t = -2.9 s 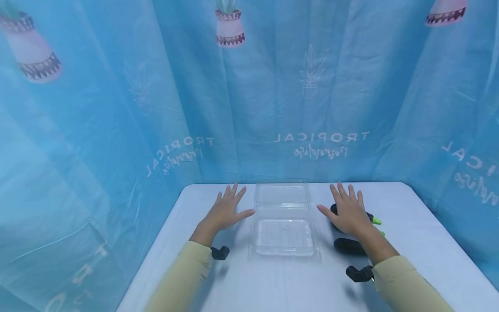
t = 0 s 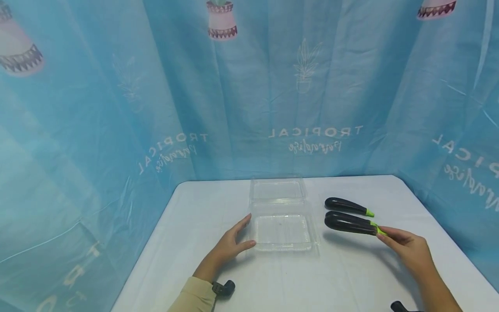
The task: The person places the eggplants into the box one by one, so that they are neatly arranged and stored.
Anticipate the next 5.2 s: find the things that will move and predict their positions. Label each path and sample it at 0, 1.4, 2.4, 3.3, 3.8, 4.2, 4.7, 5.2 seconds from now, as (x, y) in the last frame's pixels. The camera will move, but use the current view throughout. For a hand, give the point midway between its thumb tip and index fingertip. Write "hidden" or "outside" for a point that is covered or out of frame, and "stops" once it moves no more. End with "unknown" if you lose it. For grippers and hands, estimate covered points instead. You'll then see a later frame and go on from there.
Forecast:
dark purple eggplant with green stem: (350, 225) (315, 206) (302, 207) (288, 210) (283, 212) (281, 212) (277, 213) (273, 215)
right hand: (370, 230) (334, 208) (319, 207) (304, 209) (298, 210) (295, 210) (290, 210) (285, 210)

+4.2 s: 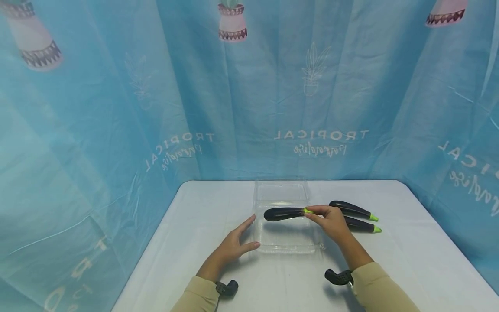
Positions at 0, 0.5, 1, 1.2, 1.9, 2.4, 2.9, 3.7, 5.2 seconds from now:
right hand: (299, 211) (295, 211) (290, 212) (289, 212) (289, 213) (290, 212) (292, 209) (331, 195) (364, 227)

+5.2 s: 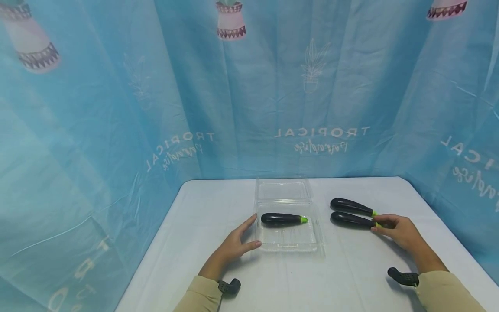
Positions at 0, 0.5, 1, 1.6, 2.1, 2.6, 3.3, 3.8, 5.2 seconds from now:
dark purple eggplant with green stem: (352, 220) (348, 218) (346, 219) (345, 213) (338, 207) (330, 206) (316, 208) (311, 210) (298, 219)
right hand: (366, 225) (362, 223) (358, 220) (359, 213) (354, 208) (346, 206) (331, 207) (326, 208) (312, 216)

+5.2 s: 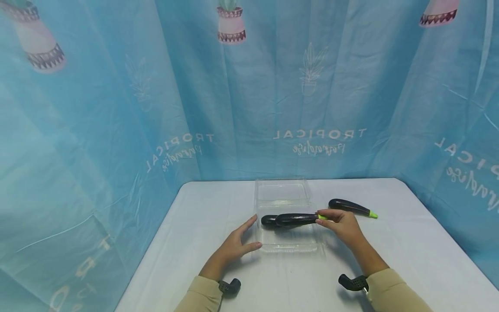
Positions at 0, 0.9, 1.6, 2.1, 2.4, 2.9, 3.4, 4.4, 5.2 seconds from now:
dark purple eggplant with green stem: (297, 219) (290, 221) (286, 225) (285, 226) (285, 226) (283, 228) (284, 231) stops
right hand: (311, 216) (302, 216) (298, 219) (296, 221) (296, 221) (294, 224) (294, 223) (323, 201) (363, 202)

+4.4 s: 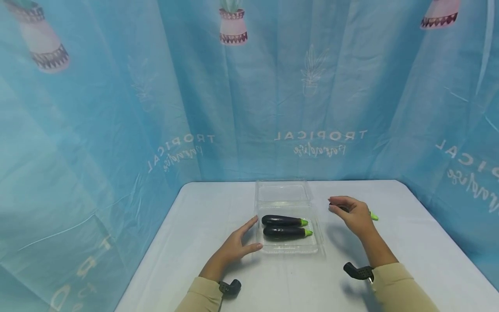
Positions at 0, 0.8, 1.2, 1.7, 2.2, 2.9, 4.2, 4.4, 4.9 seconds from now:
dark purple eggplant with green stem: (350, 208) (350, 208) (350, 208) (350, 208) (350, 207) (348, 206) (331, 197) (327, 197) (315, 203)
right hand: (324, 202) (364, 204) (368, 208) (359, 208) (353, 209) (350, 208) (334, 197) (330, 198) (317, 203)

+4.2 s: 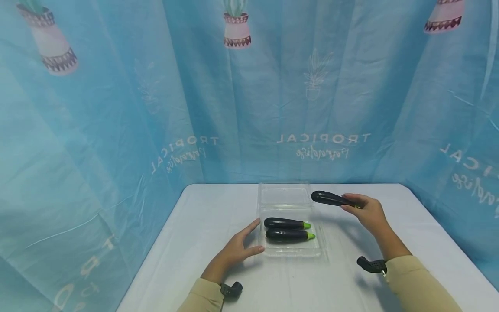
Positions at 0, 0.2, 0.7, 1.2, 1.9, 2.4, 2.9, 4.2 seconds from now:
dark purple eggplant with green stem: (334, 199) (330, 200) (317, 206) (302, 217) (295, 232) (292, 242) stops
right hand: (336, 200) (332, 201) (320, 206) (305, 217) (297, 232) (294, 238) (297, 232) (314, 204)

